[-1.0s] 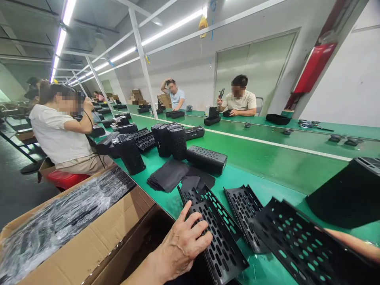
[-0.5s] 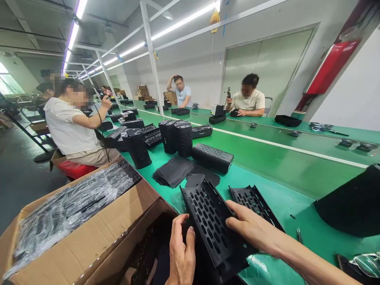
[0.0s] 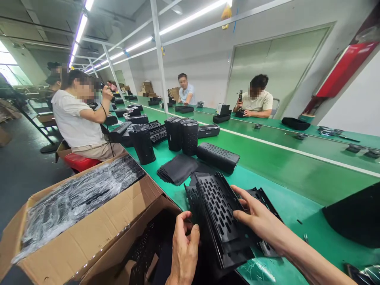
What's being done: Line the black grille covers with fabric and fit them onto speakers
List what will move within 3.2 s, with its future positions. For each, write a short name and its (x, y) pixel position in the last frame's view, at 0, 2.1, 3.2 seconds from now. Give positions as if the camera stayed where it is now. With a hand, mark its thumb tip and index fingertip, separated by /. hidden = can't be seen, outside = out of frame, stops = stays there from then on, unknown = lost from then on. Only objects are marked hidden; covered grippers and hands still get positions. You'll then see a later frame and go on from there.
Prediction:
stack of black grille covers: (218, 222) (265, 222) (273, 187)
left hand: (195, 222)/(191, 215) (254, 193)/(246, 200) (241, 205)/(237, 204)
right hand: (231, 210)/(227, 187) (269, 193)/(263, 196) (266, 169)/(264, 157)

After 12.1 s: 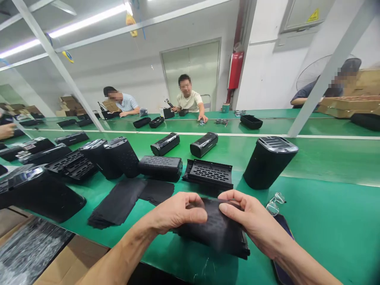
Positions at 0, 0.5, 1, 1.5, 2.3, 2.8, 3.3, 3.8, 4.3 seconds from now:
black perforated grille cover: (214, 226) (214, 226) (214, 226) (212, 222) (211, 220) (210, 220) (210, 233) (217, 244) (216, 242)
black fabric sheet: (211, 224) (216, 221) (215, 224) (215, 227) (213, 223) (213, 224) (213, 238) (218, 248) (219, 246)
left hand: (210, 213)/(201, 215) (199, 199)/(192, 210) (191, 204)/(185, 206) (190, 202)/(185, 203) (189, 199)/(185, 201) (189, 197)/(185, 200) (184, 206)/(181, 206) (186, 214)/(187, 213) (182, 225)/(183, 215)
right hand: (218, 203)/(219, 202) (230, 202)/(230, 202) (233, 207)/(232, 198) (233, 208)/(234, 206) (233, 206)/(234, 201) (233, 204)/(234, 205) (236, 214)/(236, 206) (239, 217)/(240, 213) (244, 227)/(243, 219)

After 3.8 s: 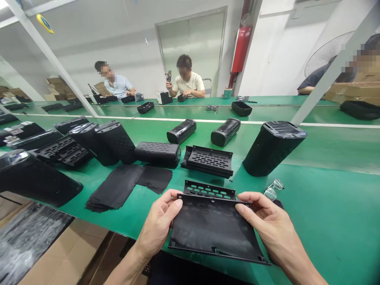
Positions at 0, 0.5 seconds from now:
left hand: (184, 200)/(185, 199) (179, 210)/(181, 200)
right hand: (239, 203)/(238, 198) (243, 212)/(242, 204)

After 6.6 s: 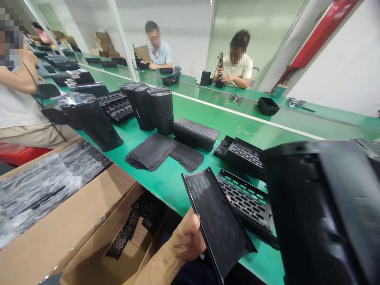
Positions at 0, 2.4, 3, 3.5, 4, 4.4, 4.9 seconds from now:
black perforated grille cover: (217, 222) (284, 149) (262, 142) (247, 138) (239, 144) (226, 176) (229, 163)
black Merkury speaker: hidden (281, 180) (236, 140) (244, 166) (236, 168) (228, 169) (229, 164)
left hand: (198, 219)/(222, 199) (230, 177)/(228, 88) (221, 150)/(246, 130) (237, 195)/(217, 111) (234, 177)/(216, 120) (224, 157)/(218, 136) (212, 154)/(208, 144)

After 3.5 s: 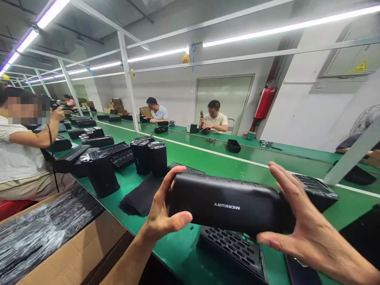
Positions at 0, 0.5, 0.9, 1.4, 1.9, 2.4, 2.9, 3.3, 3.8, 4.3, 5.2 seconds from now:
black perforated grille cover: (229, 177) (224, 183) (218, 218) (220, 203) (217, 203) (242, 162) (254, 176) (261, 179) stops
black Merkury speaker: (230, 204) (225, 207) (219, 210) (220, 204) (217, 204) (242, 166) (254, 181) (261, 182) stops
black fabric sheet: (178, 197) (178, 197) (178, 197) (178, 197) (178, 197) (178, 197) (182, 199) (182, 198) (207, 223) (231, 244) (235, 242)
left hand: (195, 216)/(187, 169) (196, 206)/(189, 171) (195, 195)/(195, 180) (191, 194)/(191, 185) (189, 196)/(185, 180) (165, 184)/(165, 186) (185, 200)/(185, 202) (184, 195)/(186, 201) (198, 206)/(196, 207) (215, 212)/(213, 203) (216, 210)/(211, 206)
right hand: (252, 228)/(265, 171) (263, 223)/(261, 187) (258, 201)/(248, 185) (238, 185)/(232, 195) (229, 199)/(228, 170) (225, 164)/(234, 161) (231, 166)/(236, 162) (190, 187)/(194, 194) (216, 206)/(220, 217) (249, 241)/(262, 251) (256, 225)/(255, 225)

